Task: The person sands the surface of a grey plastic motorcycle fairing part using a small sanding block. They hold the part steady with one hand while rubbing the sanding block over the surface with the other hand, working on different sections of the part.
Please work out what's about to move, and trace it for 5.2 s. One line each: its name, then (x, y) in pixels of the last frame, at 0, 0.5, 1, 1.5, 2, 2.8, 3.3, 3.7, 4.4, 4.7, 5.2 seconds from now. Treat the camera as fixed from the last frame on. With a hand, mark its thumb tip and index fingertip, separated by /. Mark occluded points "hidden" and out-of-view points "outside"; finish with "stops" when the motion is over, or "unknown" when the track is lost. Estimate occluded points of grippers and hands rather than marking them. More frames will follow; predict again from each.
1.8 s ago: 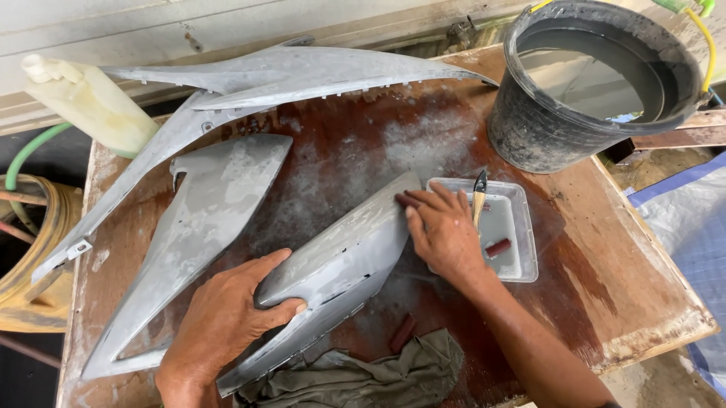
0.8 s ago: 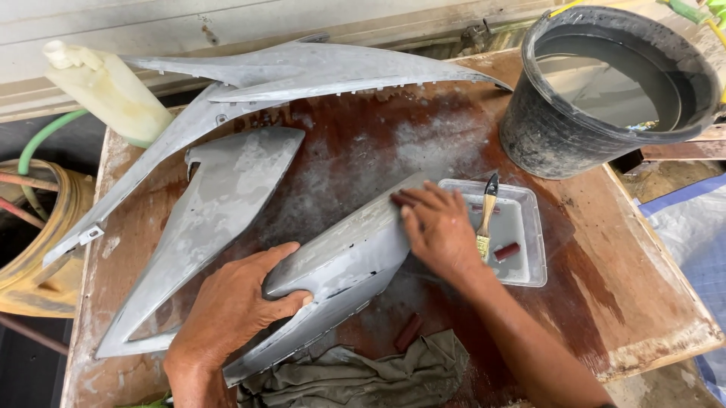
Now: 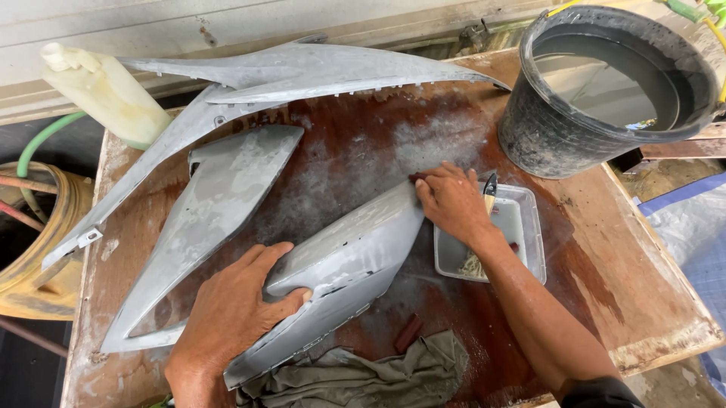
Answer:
grey forked motorcycle fairing panel: (331, 256) (332, 257) (335, 255) (329, 261) (322, 263) (289, 270) (320, 266) (327, 262) (327, 259) (333, 255) (331, 253)
small maroon sanding block: (416, 179) (419, 170) (413, 197) (376, 226) (356, 235) (298, 268) (396, 213) (374, 222) (416, 200) (365, 224) (431, 189)
left hand: (306, 295)/(287, 253) (310, 298)/(288, 254) (306, 290)/(285, 252) (303, 295)/(286, 254) (307, 297)/(285, 248) (299, 300)/(281, 241) (302, 300)/(281, 244) (305, 295)/(284, 250) (302, 290)/(292, 245) (317, 283)/(307, 243) (325, 277)/(306, 236)
right hand: (422, 186)/(429, 204) (427, 169)/(431, 186) (418, 204)/(416, 201) (382, 242)/(372, 235) (363, 251)/(356, 249) (303, 280)/(294, 271) (401, 220)/(399, 229) (378, 236)/(371, 231) (421, 211)/(414, 205) (370, 238)/(359, 226) (435, 195)/(429, 196)

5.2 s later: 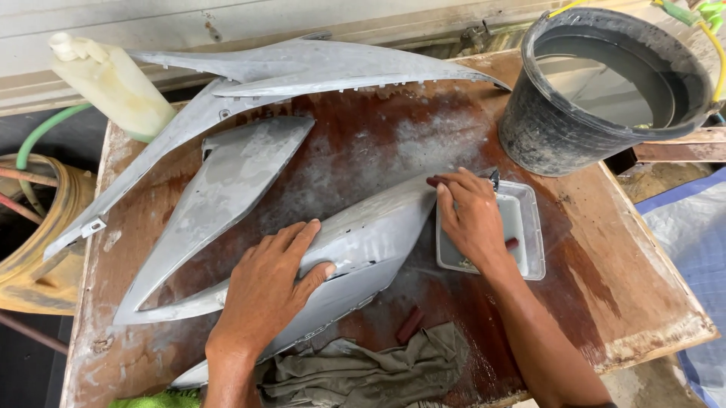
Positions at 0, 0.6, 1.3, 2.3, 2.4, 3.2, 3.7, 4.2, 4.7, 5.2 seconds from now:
grey forked motorcycle fairing panel: (338, 243) (363, 229) (333, 240) (315, 253) (363, 234) (332, 240) (325, 240) (319, 240) (317, 239) (313, 238)
small maroon sanding block: (436, 182) (445, 237) (491, 232) (442, 226) (432, 226) (406, 242) (377, 252) (360, 258) (349, 259) (336, 259)
left hand: (333, 265)/(313, 226) (369, 256)/(347, 213) (427, 238)/(415, 193) (389, 245)/(394, 220) (342, 244)/(341, 220) (309, 221)/(297, 239) (300, 223)/(298, 240) (297, 221)/(295, 227) (297, 221)/(295, 221) (295, 221)/(294, 219)
right hand: (440, 188)/(433, 189) (433, 259)/(440, 240) (478, 248)/(495, 248) (438, 244)/(432, 228) (421, 256)/(426, 213) (409, 256)/(392, 235) (382, 264)/(362, 251) (366, 267)/(346, 257) (354, 272)/(338, 260) (342, 273)/(326, 261)

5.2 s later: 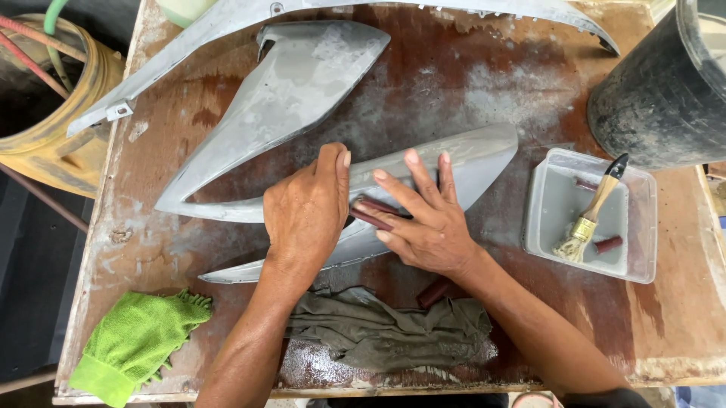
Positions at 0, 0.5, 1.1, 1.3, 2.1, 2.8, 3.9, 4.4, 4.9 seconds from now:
small maroon sanding block: (373, 211) (376, 206) (398, 198) (390, 201) (416, 197) (370, 208) (409, 212) (406, 213) (416, 206)
left hand: (343, 156)/(340, 154) (340, 156)/(338, 160) (338, 154)/(336, 160) (339, 154)/(337, 160) (338, 151)/(334, 158) (337, 153)/(334, 158) (334, 154)/(333, 159) (335, 154)/(333, 158) (330, 157)/(325, 160)
right hand: (378, 228)/(362, 210) (379, 220)/(361, 197) (400, 213)/(384, 185) (390, 215)/(376, 188) (412, 212)/(400, 183) (373, 224)/(358, 201) (411, 227)/(393, 207) (411, 227)/(389, 208) (421, 219)/(403, 200)

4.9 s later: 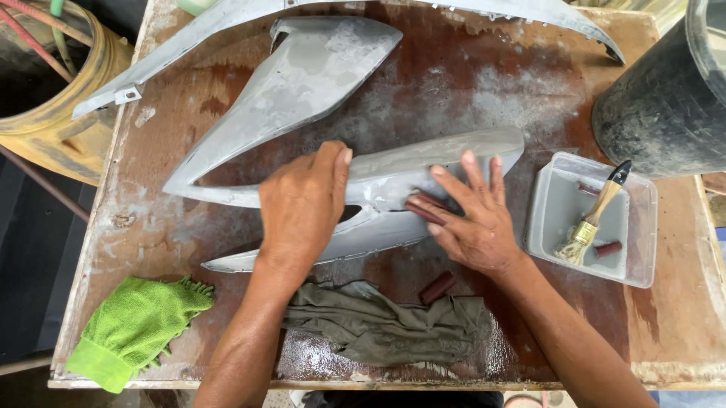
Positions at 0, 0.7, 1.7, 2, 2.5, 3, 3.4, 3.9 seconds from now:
grey forked motorcycle fairing panel: (363, 177) (331, 173) (341, 174) (349, 177) (351, 177) (347, 177) (338, 172) (342, 177)
small maroon sanding block: (427, 206) (346, 198) (362, 197) (416, 187) (417, 187) (385, 195) (355, 198) (378, 211)
left hand: (348, 152)/(341, 156) (297, 139)/(296, 150) (306, 142)/(304, 156) (308, 141)/(306, 162) (306, 141)/(304, 160) (307, 141)/(305, 161) (305, 143)/(304, 157) (308, 142)/(306, 162)
right hand: (431, 220)/(414, 200) (351, 213)/(338, 198) (367, 212)/(350, 190) (413, 203)/(401, 175) (415, 202)/(403, 173) (390, 208)/(375, 187) (359, 212)/(348, 197) (383, 225)/(368, 212)

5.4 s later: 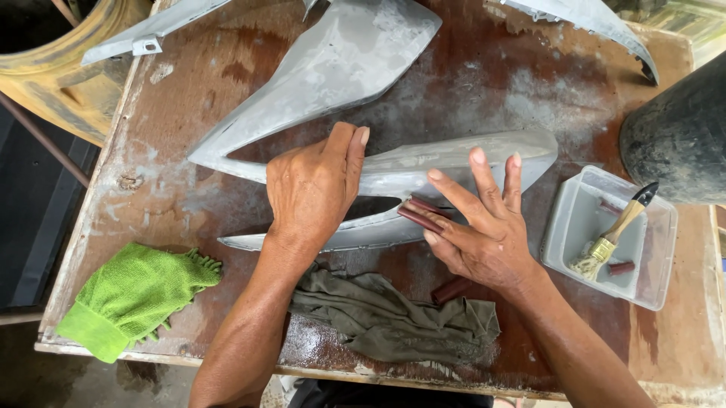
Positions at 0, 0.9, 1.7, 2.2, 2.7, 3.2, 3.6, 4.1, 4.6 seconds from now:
small maroon sanding block: (423, 213) (410, 210) (395, 207) (386, 207) (413, 209) (419, 214) (397, 225) (414, 220) (425, 213)
right hand: (427, 225)/(418, 209) (412, 221)/(400, 203) (398, 216)/(391, 202) (392, 217)/(376, 197) (417, 221)/(414, 217) (421, 227)/(415, 217) (399, 234)/(392, 224) (413, 229)/(414, 232) (426, 224)/(421, 220)

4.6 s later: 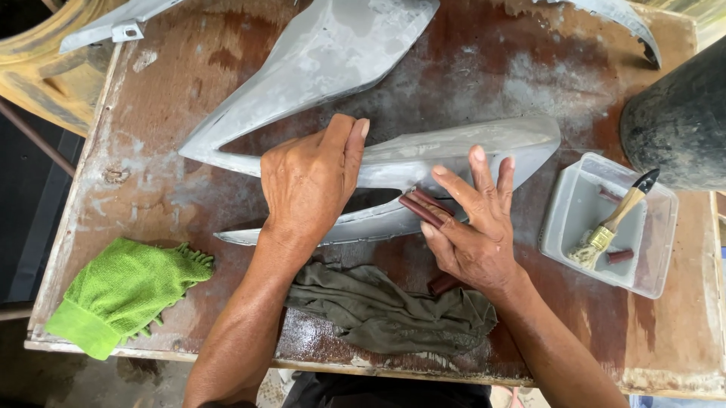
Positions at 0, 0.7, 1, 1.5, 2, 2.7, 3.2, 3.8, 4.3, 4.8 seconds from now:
grey forked motorcycle fairing panel: (375, 163) (379, 163) (379, 164) (376, 159) (374, 158) (376, 164) (384, 166) (390, 166) (395, 167) (397, 166)
small maroon sanding block: (424, 206) (422, 207) (396, 204) (381, 198) (386, 188) (454, 183) (463, 210) (464, 207) (467, 199) (475, 189)
left hand: (353, 122)/(341, 143) (357, 124)/(343, 142) (355, 124)/(344, 140) (354, 124)/(343, 141) (352, 125)/(340, 144) (353, 125)/(339, 143) (360, 126)/(349, 149) (367, 132)/(354, 155) stops
right hand: (425, 217)/(421, 214) (424, 216)/(426, 226) (397, 215)/(397, 206) (380, 208)/(372, 185) (384, 202)/(378, 176) (447, 193)/(440, 170) (456, 223)/(452, 194) (458, 221)/(454, 194) (459, 214)/(454, 186) (467, 203)/(466, 172)

